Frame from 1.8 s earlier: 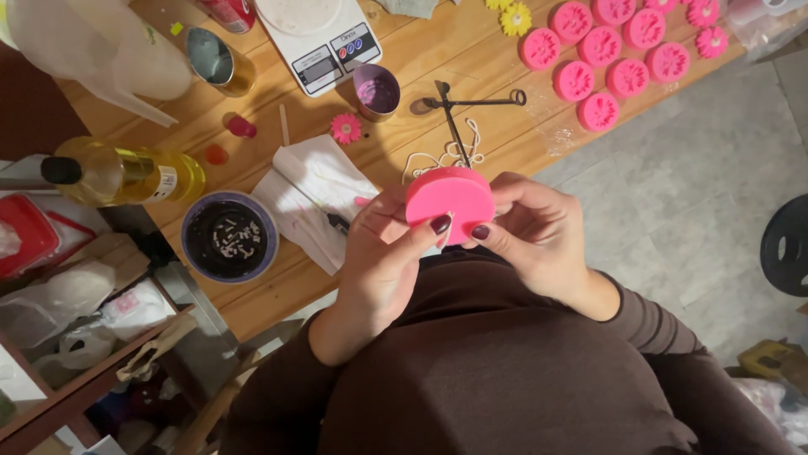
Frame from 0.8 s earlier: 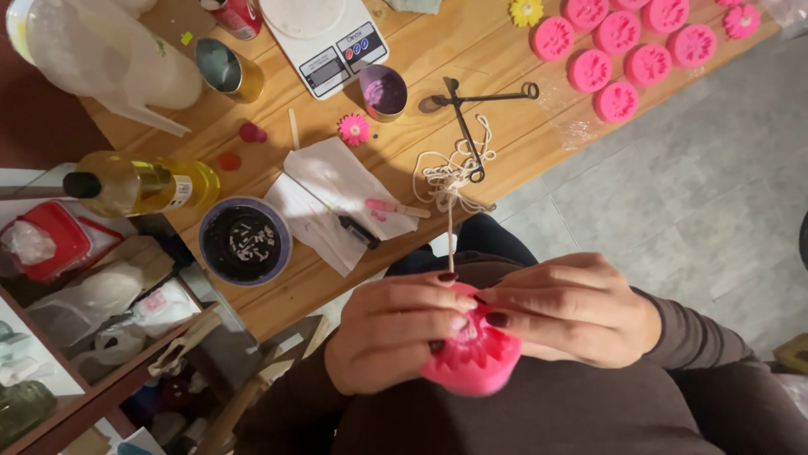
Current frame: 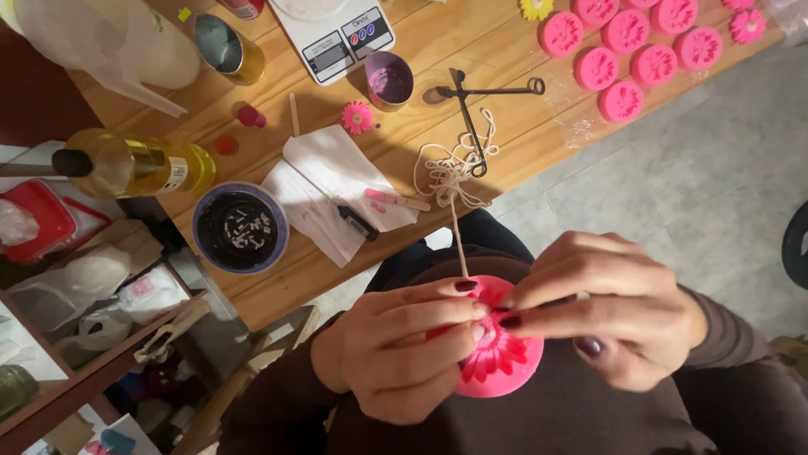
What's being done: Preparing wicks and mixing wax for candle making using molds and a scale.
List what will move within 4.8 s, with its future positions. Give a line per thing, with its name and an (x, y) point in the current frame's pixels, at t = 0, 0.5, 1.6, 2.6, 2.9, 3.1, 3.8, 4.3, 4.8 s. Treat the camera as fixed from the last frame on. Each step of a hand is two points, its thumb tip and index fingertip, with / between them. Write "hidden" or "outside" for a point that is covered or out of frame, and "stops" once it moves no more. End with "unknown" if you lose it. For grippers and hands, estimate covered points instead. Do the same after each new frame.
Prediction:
round pink silicone flower mold: (490, 339) (490, 331) (492, 310) (424, 203) (368, 170) (360, 175) (320, 228) (300, 231) (314, 223)
black wick trimmer scissors: (473, 109) (473, 109) (473, 109) (473, 109) (473, 109) (487, 93) (467, 117) (442, 193) (386, 253)
tangled white wick string: (449, 173) (442, 174) (444, 175) (453, 159) (449, 164) (462, 163) (447, 176) (418, 187) (418, 184)
left hand: (459, 355)/(453, 360) (461, 345)/(459, 347) (478, 338)/(473, 316) (422, 218)/(404, 202) (388, 172)/(372, 167) (378, 172)/(354, 161) (336, 216)/(328, 210) (289, 211)/(315, 216) (300, 202)/(332, 203)
right hand: (565, 318)/(527, 321) (511, 335)/(507, 316) (510, 303)/(515, 291) (512, 103)/(510, 95) (504, 126)/(526, 82) (496, 138)/(533, 75) (482, 157)/(492, 137) (508, 210)/(491, 210) (460, 265)/(447, 270)

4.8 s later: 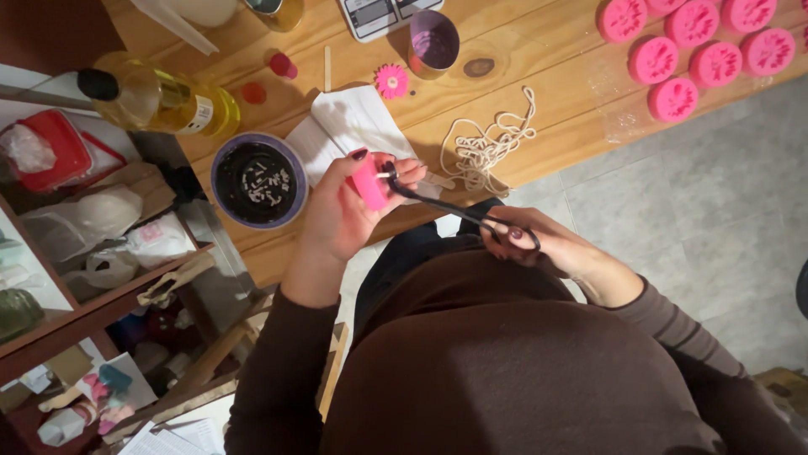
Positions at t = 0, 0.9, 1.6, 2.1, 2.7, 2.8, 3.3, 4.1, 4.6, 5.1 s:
round pink silicone flower mold: (367, 182) (368, 184) (408, 172) (460, 167) (473, 176) (475, 178) (482, 182) (476, 182) (482, 177) (456, 164)
black wick trimmer scissors: (457, 211) (447, 213) (466, 132) (486, 131) stops
tangled white wick string: (482, 152) (476, 161) (523, 139) stops
left hand: (356, 158)/(387, 164) (353, 161)/(387, 164) (385, 150)/(399, 153) (457, 175)/(451, 159) (445, 190)/(447, 154) (447, 191)/(443, 162) (457, 191)/(451, 167) (452, 185)/(451, 167) (446, 182)/(455, 161) (426, 170)/(435, 155)
right hand: (516, 239)/(492, 246) (492, 242)/(489, 242) (502, 166)/(504, 146) (477, 184)/(472, 174) (485, 190)/(482, 176) (485, 198)/(484, 182) (491, 203)/(498, 179) (492, 199)/(492, 181) (520, 194)/(492, 180) (549, 131)/(550, 139)

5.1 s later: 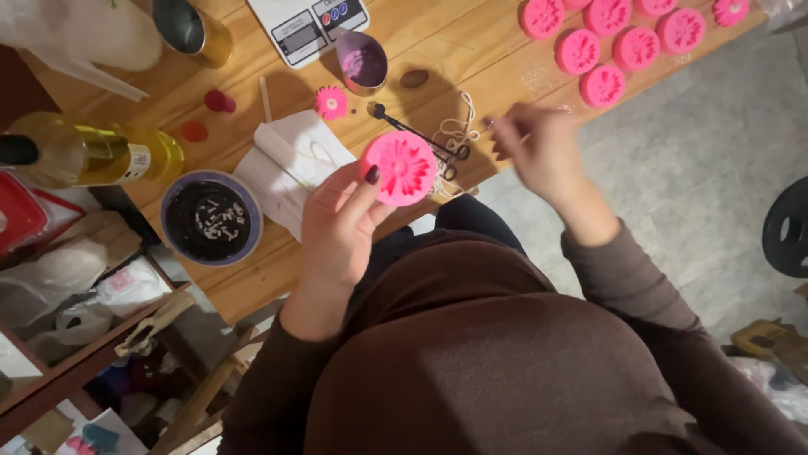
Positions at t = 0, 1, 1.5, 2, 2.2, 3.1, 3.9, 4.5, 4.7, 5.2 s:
round pink silicone flower mold: (399, 168) (392, 148) (386, 143) (366, 140) (360, 139) (250, 111) (377, 123) (556, 138) (597, 113) (438, 102)
black wick trimmer scissors: (422, 139) (467, 124) (477, 186) (463, 179) (463, 175) (431, 138) (394, 164) stops
left hand: (369, 178)/(377, 162) (377, 172)/(368, 138) (374, 172)/(365, 131) (362, 176)/(351, 132) (359, 173)/(351, 130) (293, 161)/(264, 137) (332, 127)/(358, 107) (530, 146)/(543, 121) (571, 127)/(583, 97) (419, 126)/(412, 103)
right hand: (492, 124)/(495, 131) (502, 167)/(507, 141) (524, 227)/(565, 159) (512, 219)/(558, 155) (506, 214)/(553, 157) (470, 166)/(480, 149) (460, 146)/(459, 137) (566, 150)/(589, 133) (609, 122)/(632, 102) (489, 97)/(489, 90)

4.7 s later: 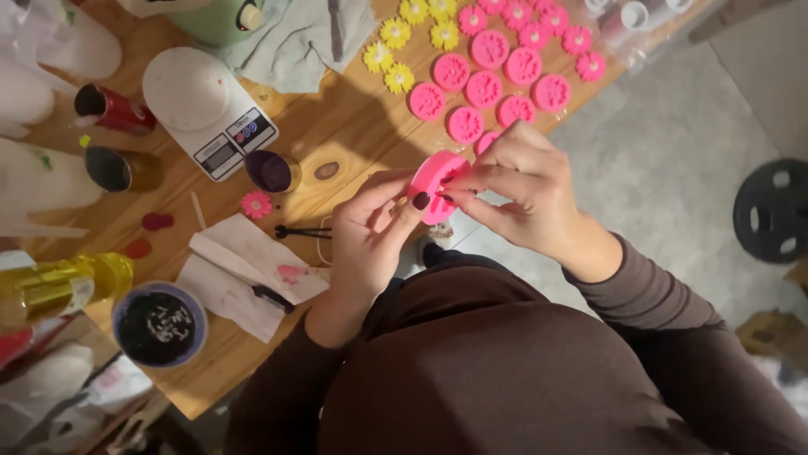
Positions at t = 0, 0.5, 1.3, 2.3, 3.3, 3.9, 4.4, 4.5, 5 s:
round pink silicone flower mold: (438, 187) (308, 200) (254, 242) (284, 232) (376, 194) (440, 163) (461, 160) (459, 160) (455, 164)
left hand: (420, 201)/(426, 175) (299, 222)/(291, 204) (256, 263)/(241, 234) (289, 249)/(278, 214) (376, 215)/(373, 198) (427, 162)/(426, 151) (456, 169)/(456, 167) (453, 169)/(451, 167) (446, 169)/(442, 170)
right hand: (452, 191)/(458, 176) (378, 172)/(376, 167) (306, 235)/(295, 228) (310, 236)/(306, 223) (385, 204)/(389, 196) (492, 210)/(490, 201) (498, 195)/(496, 188) (499, 197)/(497, 190) (506, 164)/(505, 160)

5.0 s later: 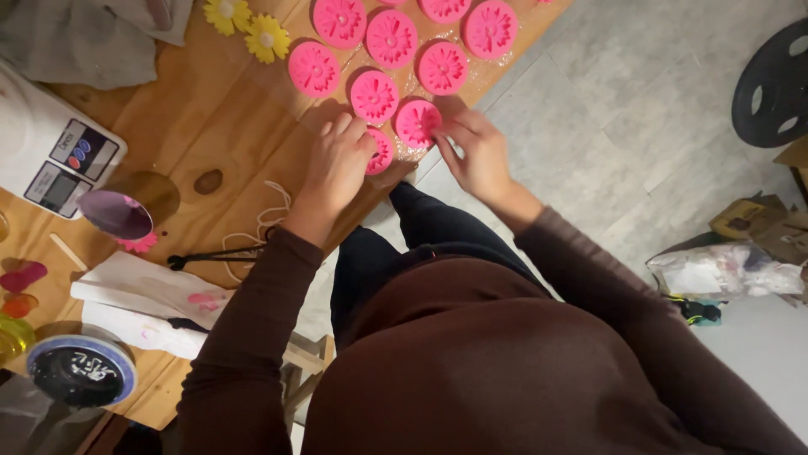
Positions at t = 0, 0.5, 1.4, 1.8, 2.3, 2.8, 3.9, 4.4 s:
round pink silicone flower mold: (372, 150) (371, 151) (357, 154) (349, 118) stops
round pink silicone flower mold: (418, 123) (415, 123) (404, 124) (410, 105) (418, 80) stops
small metal pitcher with purple interior: (125, 210) (125, 210) (125, 210) (125, 210) (125, 210) (125, 210) (125, 210) (114, 158)
left hand: (367, 152)/(363, 154) (365, 153)/(363, 151) (355, 180)/(355, 162) (238, 240)/(229, 231) (208, 256)/(205, 255) (205, 258)/(200, 252) (129, 184)/(82, 160) (167, 165)/(77, 149)
right hand: (438, 137)/(436, 132) (422, 129)/(426, 122) (411, 135)/(410, 121) (348, 126)/(355, 116) (239, 119)/(240, 111) outside (140, 112)/(108, 113) (202, 106)/(178, 94)

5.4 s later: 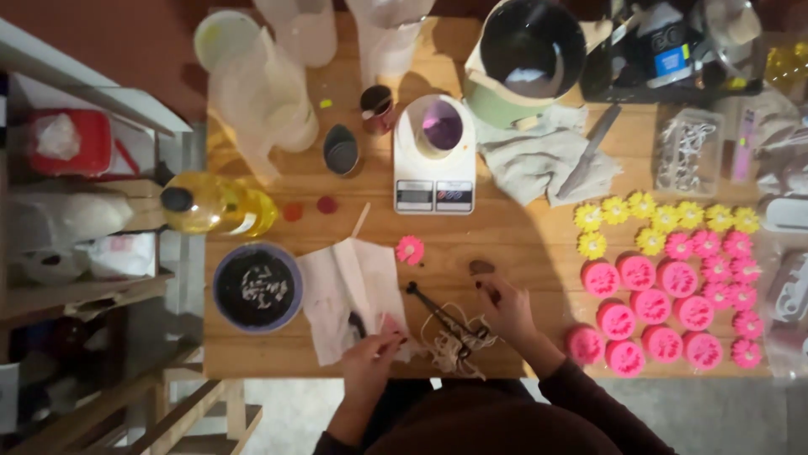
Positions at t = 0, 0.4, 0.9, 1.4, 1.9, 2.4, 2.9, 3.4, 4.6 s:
small pink wax fragment: hidden hidden hidden (442, 231) (435, 255) stops
light green electric melting pot: (526, 58) (526, 58) (526, 58) (526, 58) (526, 58) (526, 58) (529, 48) (512, 42) (535, 50)
left hand: (396, 340)/(394, 334) (361, 350)/(353, 367) (356, 361)/(363, 346) (350, 347)/(355, 334) (363, 329)/(368, 319) (381, 327)/(386, 321) (414, 350)/(413, 331) (410, 347)/(414, 331) (412, 334)/(414, 324)
right hand: (481, 288)/(478, 279) (448, 331)/(446, 321) (407, 264)/(424, 262) (439, 241)/(449, 232) (432, 260)/(439, 252) (632, 39)/(628, 29) (598, 44)/(593, 22) (582, 46)/(573, 22) outside/(623, 3)

